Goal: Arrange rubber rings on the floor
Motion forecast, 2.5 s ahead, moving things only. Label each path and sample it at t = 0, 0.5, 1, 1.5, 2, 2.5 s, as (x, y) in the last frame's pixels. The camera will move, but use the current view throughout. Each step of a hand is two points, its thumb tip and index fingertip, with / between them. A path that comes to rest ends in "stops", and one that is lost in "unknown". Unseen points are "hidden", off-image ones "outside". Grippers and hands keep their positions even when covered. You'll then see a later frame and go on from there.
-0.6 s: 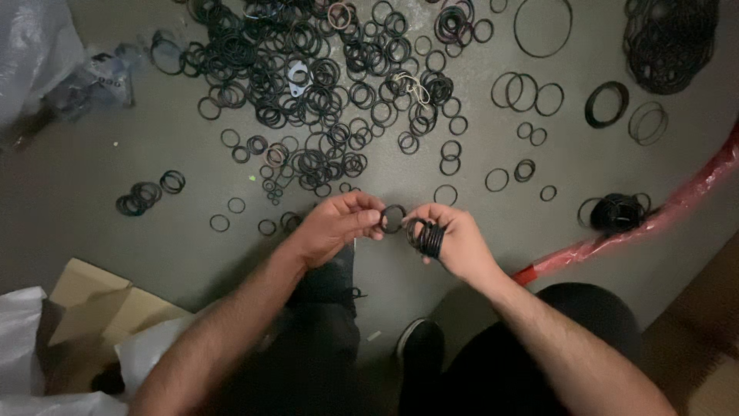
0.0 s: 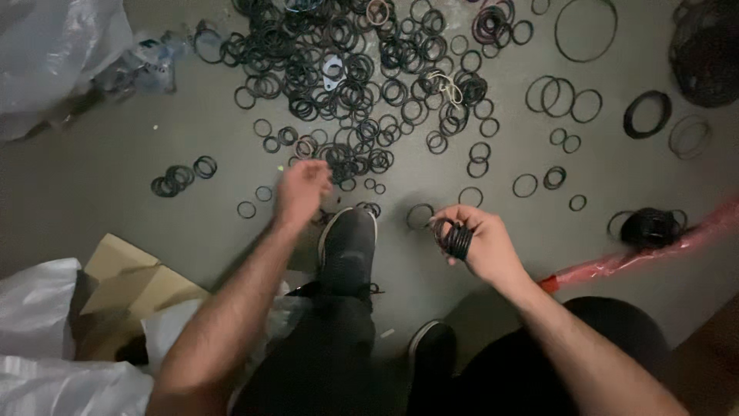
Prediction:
small black rubber ring: hidden hidden hidden (342, 175) (372, 177) (421, 215)
left hand: (323, 175)/(324, 167) (334, 166)/(323, 163) (341, 165)/(331, 151) (340, 178)/(335, 173) (363, 184)/(359, 174) (407, 226)/(408, 216)

